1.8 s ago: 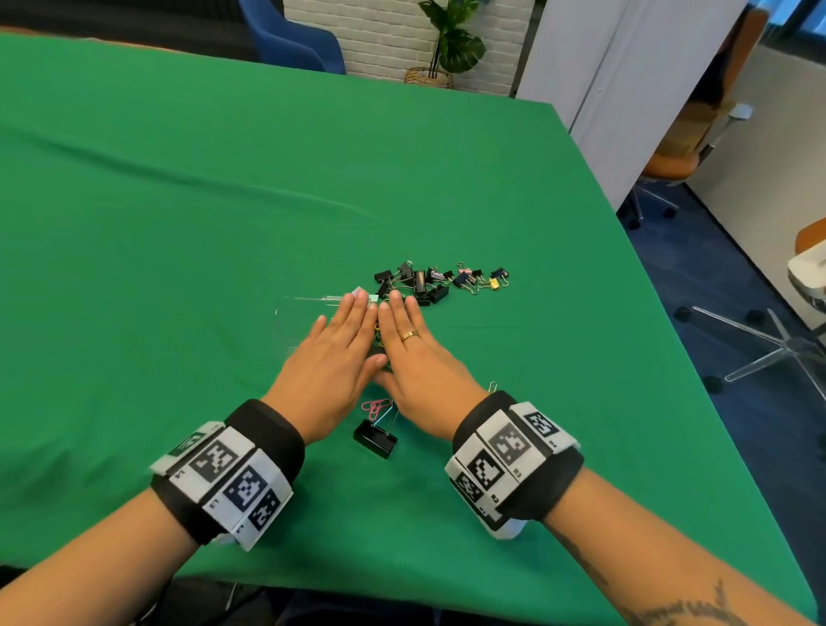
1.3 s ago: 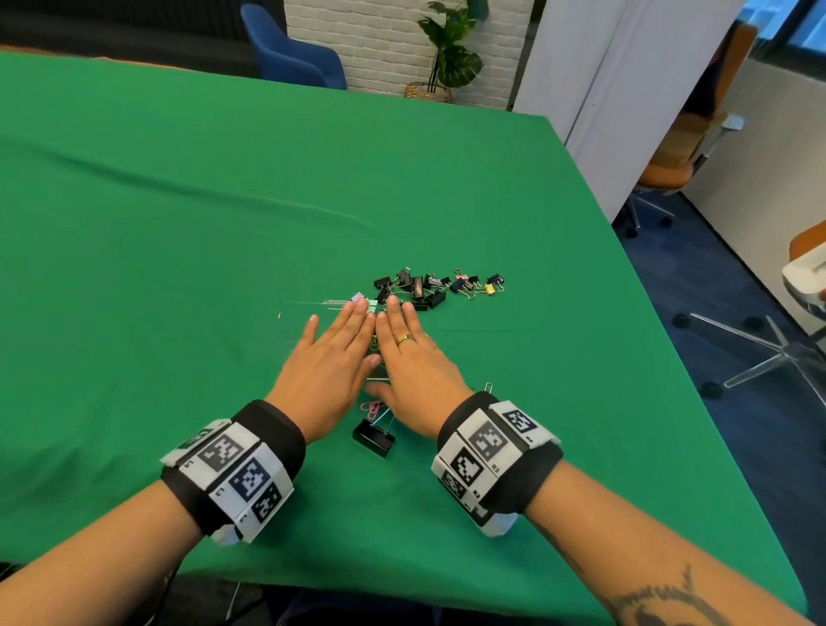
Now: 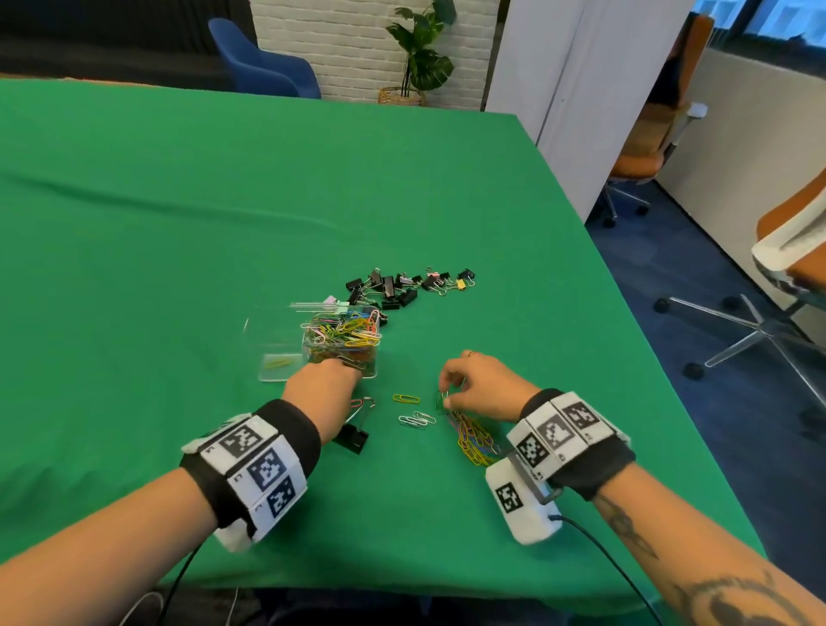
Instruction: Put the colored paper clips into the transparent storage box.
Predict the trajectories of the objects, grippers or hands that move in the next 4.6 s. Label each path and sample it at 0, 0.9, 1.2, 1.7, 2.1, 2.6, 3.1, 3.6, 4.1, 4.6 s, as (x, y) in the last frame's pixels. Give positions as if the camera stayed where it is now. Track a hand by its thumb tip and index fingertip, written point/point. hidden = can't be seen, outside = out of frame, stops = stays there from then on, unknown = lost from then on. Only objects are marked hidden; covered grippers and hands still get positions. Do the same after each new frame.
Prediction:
bunch of colored paper clips: (474, 439) (474, 439) (474, 439) (474, 439) (474, 439) (474, 439) (485, 425) (486, 409) (475, 412) (467, 391)
pink paper clips: (355, 404) (371, 323) (345, 312) hidden hidden hidden hidden hidden hidden hidden
white paper clips: (416, 419) (414, 411) (413, 409) (343, 307) hidden hidden hidden hidden hidden hidden
left hand: (344, 391)/(349, 384) (364, 328)/(371, 332) (346, 313)/(351, 309) (294, 290)/(299, 291) (346, 320)/(343, 312) (419, 415)/(431, 395) (430, 430)/(460, 383) (474, 434)/(468, 400) (451, 422)/(456, 405) (455, 397)/(447, 388)
right hand: (442, 403)/(439, 386) (433, 402)/(426, 398) (430, 403)/(425, 404) (354, 303)/(354, 313) (455, 313)/(448, 309) (474, 473)/(505, 428) (469, 453)/(500, 419) (473, 420)/(481, 408) (470, 424)/(475, 408) (467, 400)/(466, 391)

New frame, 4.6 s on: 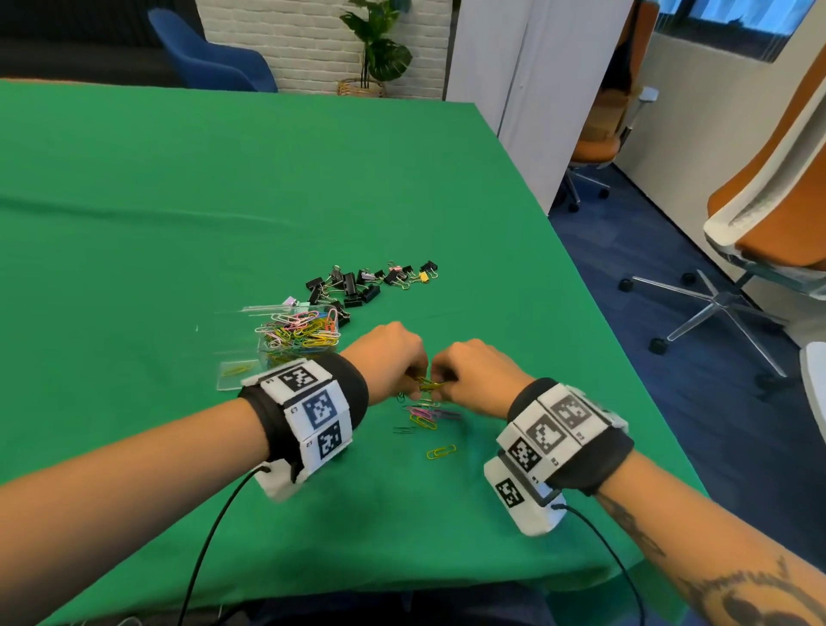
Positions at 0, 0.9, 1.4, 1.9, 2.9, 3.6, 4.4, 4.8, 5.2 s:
bunch of colored paper clips: (426, 385) (308, 305) (302, 327) (302, 327) hidden hidden hidden hidden hidden
small bunch of colored paper clips: hidden (423, 419) (423, 419) (423, 419) (423, 419) (430, 414) (430, 417) (428, 398) (349, 284)
left hand: (420, 391)/(412, 382) (306, 321)/(302, 302) (293, 303)/(292, 289) (285, 292)/(282, 279) (406, 426)/(381, 372) (406, 434)/(413, 402) (415, 428)/(416, 412) (416, 419)/(419, 409) (334, 314)/(331, 300)
right hand: (432, 393)/(431, 383) (313, 313)/(321, 301) (315, 304)/(319, 294) (320, 275)/(322, 265) (450, 392)/(442, 362) (435, 430)/(435, 393) (435, 423)/(440, 412) (430, 404)/(434, 402) (349, 301)/(354, 297)

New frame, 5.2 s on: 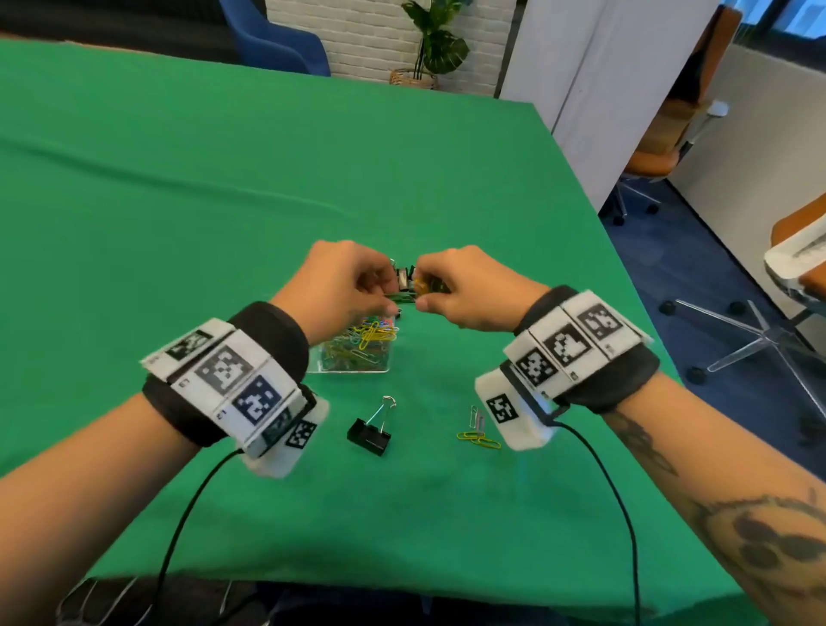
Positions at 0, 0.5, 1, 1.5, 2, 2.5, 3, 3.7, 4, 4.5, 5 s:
small bunch of colored paper clips: (418, 283) (384, 266) (360, 282) (354, 317) hidden hidden hidden hidden hidden hidden hidden
few yellow and pastel paper clips: (479, 434) (479, 434) (479, 434) (479, 434) (479, 434) (479, 434) (484, 434) (475, 424) (487, 426) (493, 431) (500, 437)
left hand: (397, 312)/(396, 296) (350, 310)/(346, 298) (353, 316)/(351, 290) (334, 300)/(338, 279) (417, 359)/(407, 349) (452, 375)/(448, 361) (468, 439)/(474, 424) (470, 434)/(468, 424) (473, 435)/(471, 418) (483, 435)/(478, 425) (354, 310)/(344, 299)
right hand: (413, 300)/(417, 296) (374, 280)/(380, 266) (354, 293)/(357, 273) (357, 292)/(351, 279) (477, 365)/(462, 338) (474, 378)/(474, 369) (495, 440)/(484, 416) (478, 429)/(480, 417) (497, 428)/(489, 418) (502, 428)/(488, 421) (501, 429)/(497, 427)

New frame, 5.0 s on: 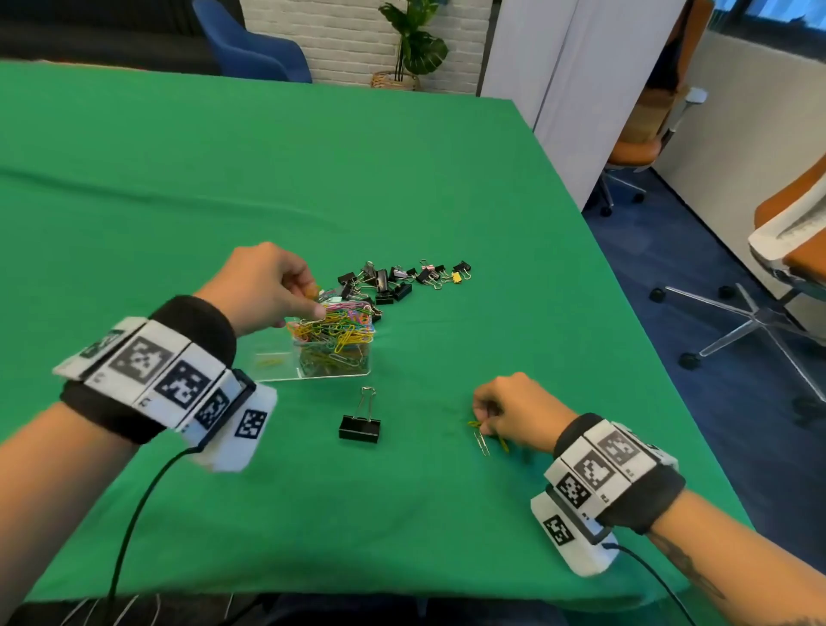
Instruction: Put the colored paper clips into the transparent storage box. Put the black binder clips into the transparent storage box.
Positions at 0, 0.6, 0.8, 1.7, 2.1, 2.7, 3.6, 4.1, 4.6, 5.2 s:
transparent storage box: (318, 343) (318, 343) (318, 343) (318, 343) (318, 343) (318, 341) (312, 343) (265, 353) (305, 363) (327, 367)
few yellow and pastel paper clips: (483, 432) (412, 324) (350, 312) hidden hidden hidden hidden hidden hidden hidden
black binder clip: hidden hidden hidden hidden hidden hidden (360, 303) (363, 317) (416, 332) (416, 332)
left hand: (328, 314)/(317, 304) (338, 318)/(330, 303) (335, 316)/(328, 299) (314, 302)/(303, 293) (357, 352)/(337, 337) (306, 375)/(283, 295) (300, 368)/(282, 313) (251, 382)/(237, 330) (289, 393)/(275, 338) (319, 393)/(304, 335)
right hand: (484, 424)/(480, 423) (397, 311)/(398, 303) (344, 297)/(340, 288) (436, 346)/(436, 332) (425, 357)/(425, 355) (405, 361)/(406, 361) (410, 247)/(412, 241) (380, 338)/(353, 310) (472, 451)/(483, 431) (375, 337)/(367, 336)

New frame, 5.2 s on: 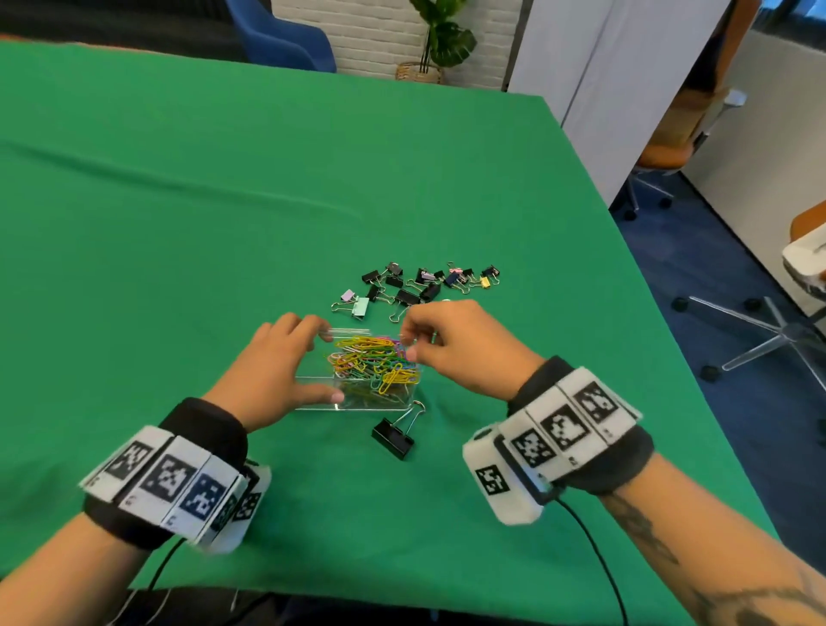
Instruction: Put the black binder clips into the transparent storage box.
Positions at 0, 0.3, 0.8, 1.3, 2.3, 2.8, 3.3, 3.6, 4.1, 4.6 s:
transparent storage box: (355, 372) (355, 369) (358, 363) (356, 354) (460, 359) (456, 358) stops
small yellow binder clip: (485, 281) (485, 281) (485, 281) (485, 281) (485, 281) (477, 283) (506, 252) hidden hidden hidden
left hand: (348, 399)/(334, 337) (349, 398)/(334, 336) (342, 409)/(336, 336) (333, 410)/(331, 320) (432, 402)/(424, 349) (429, 400)/(424, 347) stops
right hand: (409, 346)/(400, 344) (386, 338)/(376, 328) (445, 286)/(444, 262) (426, 275)/(441, 274) (500, 252)/(505, 260) (483, 290)/(475, 274) (503, 249)/(503, 254) (518, 228)/(524, 242) (470, 274)/(479, 269) (477, 261)/(482, 268)

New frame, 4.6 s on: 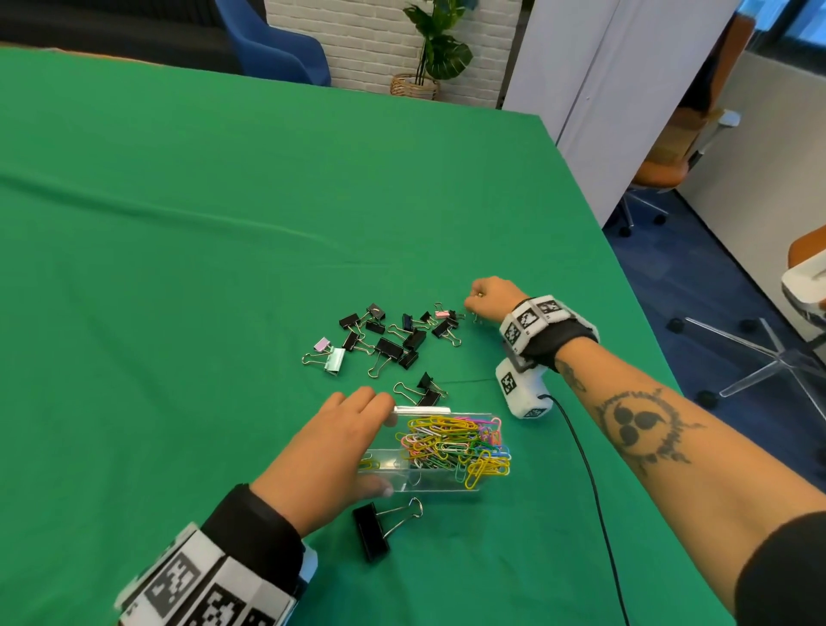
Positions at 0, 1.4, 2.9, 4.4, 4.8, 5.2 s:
transparent storage box: (432, 452) (433, 451) (407, 463) stops
small yellow binder clip: hidden (495, 288) hidden (371, 502) stops
small pink binder clip: hidden (505, 295) hidden hidden hidden (347, 490)
left hand: (411, 486)/(405, 417) (413, 485)/(406, 419) (386, 508)/(375, 359) (295, 402)/(302, 424) (297, 398)/(307, 435) (337, 442)/(314, 429)
right hand: (467, 303)/(472, 311) (480, 265)/(477, 283) (394, 355)/(397, 342) (347, 443)/(354, 406) (348, 424)/(361, 402) (383, 401)/(368, 394)

